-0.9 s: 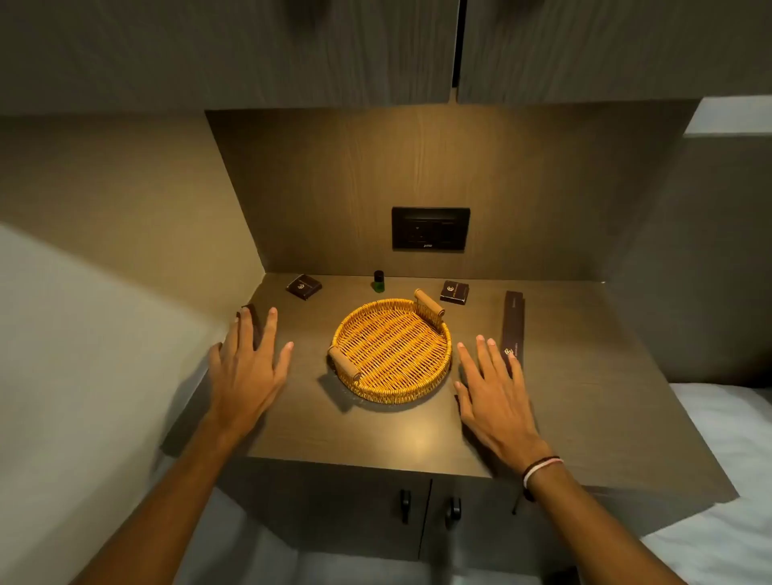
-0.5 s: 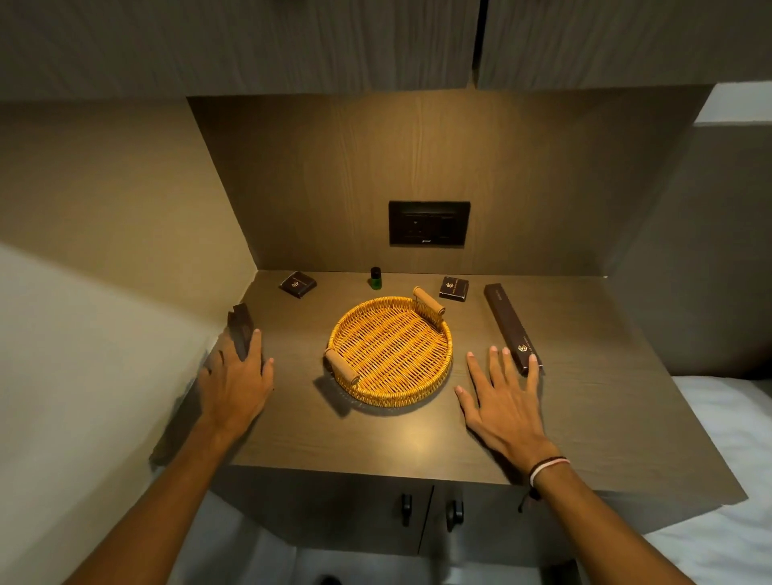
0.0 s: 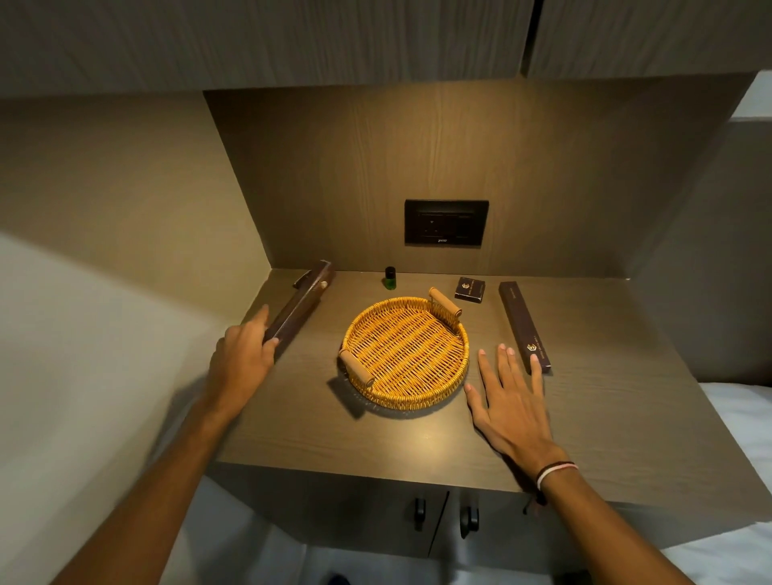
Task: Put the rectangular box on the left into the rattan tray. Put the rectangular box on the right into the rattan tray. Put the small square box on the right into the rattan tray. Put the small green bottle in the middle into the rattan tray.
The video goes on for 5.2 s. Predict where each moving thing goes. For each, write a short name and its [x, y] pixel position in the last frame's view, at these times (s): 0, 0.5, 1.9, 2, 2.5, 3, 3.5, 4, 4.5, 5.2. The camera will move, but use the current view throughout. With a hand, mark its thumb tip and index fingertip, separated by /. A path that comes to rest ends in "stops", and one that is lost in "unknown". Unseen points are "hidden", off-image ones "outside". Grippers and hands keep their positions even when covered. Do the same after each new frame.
long brown rectangular box: [297, 309] [365, 347] [373, 348] stops
long brown rectangular box: [523, 326] [523, 326] [412, 296] [414, 292] [407, 308] [413, 314] stops
small square brown box: [469, 289] [469, 289] [469, 289] [469, 289] [469, 289] [465, 289] [421, 303] [413, 355] stops
small green bottle with black cap: [390, 277] [390, 277] [390, 277] [390, 277] [390, 277] [390, 277] [390, 277] [390, 277] [390, 277] [379, 262]
left hand: [277, 336]/[273, 310] [324, 329]/[345, 318] [302, 361]/[290, 337] [301, 361]/[291, 337] [301, 362]/[291, 337] [301, 360]/[291, 336] [301, 361]/[290, 337] [301, 362]/[291, 337] [324, 272]/[320, 268] [393, 259]/[394, 252]
right hand: [470, 383]/[484, 347] [469, 382]/[491, 347] [430, 315]/[436, 296] [428, 314]/[433, 295] [415, 326]/[424, 317] [468, 300]/[465, 279] [419, 321]/[416, 280] [411, 366]/[415, 337] [498, 337]/[501, 317] [498, 336]/[503, 313]

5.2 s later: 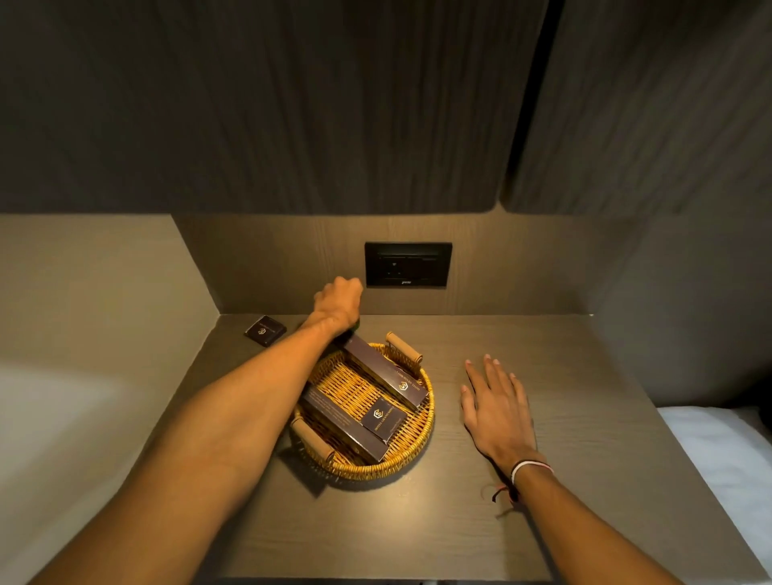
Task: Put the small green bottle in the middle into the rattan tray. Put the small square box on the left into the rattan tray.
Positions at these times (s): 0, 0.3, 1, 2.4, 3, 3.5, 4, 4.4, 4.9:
small green bottle with black cap: [337, 309] [331, 303] [324, 370] stops
small square brown box: [264, 330] [264, 330] [264, 330] [270, 325] [308, 305] [362, 398] [368, 400] [378, 404] [371, 407]
left hand: [353, 306]/[353, 296] [330, 303]/[332, 292] [329, 370]/[333, 351] [287, 333]/[258, 326] [318, 324]/[316, 296] [370, 395]/[367, 365] [375, 411]/[367, 379] [383, 406]/[373, 384] [284, 367]/[258, 377]
right hand: [467, 387]/[472, 359] [467, 387]/[471, 360] [466, 388]/[472, 362] [466, 389]/[472, 363] [466, 388]/[472, 362] [465, 389]/[471, 363] [466, 388]/[471, 363] [466, 388]/[471, 363] [446, 348]/[452, 361]

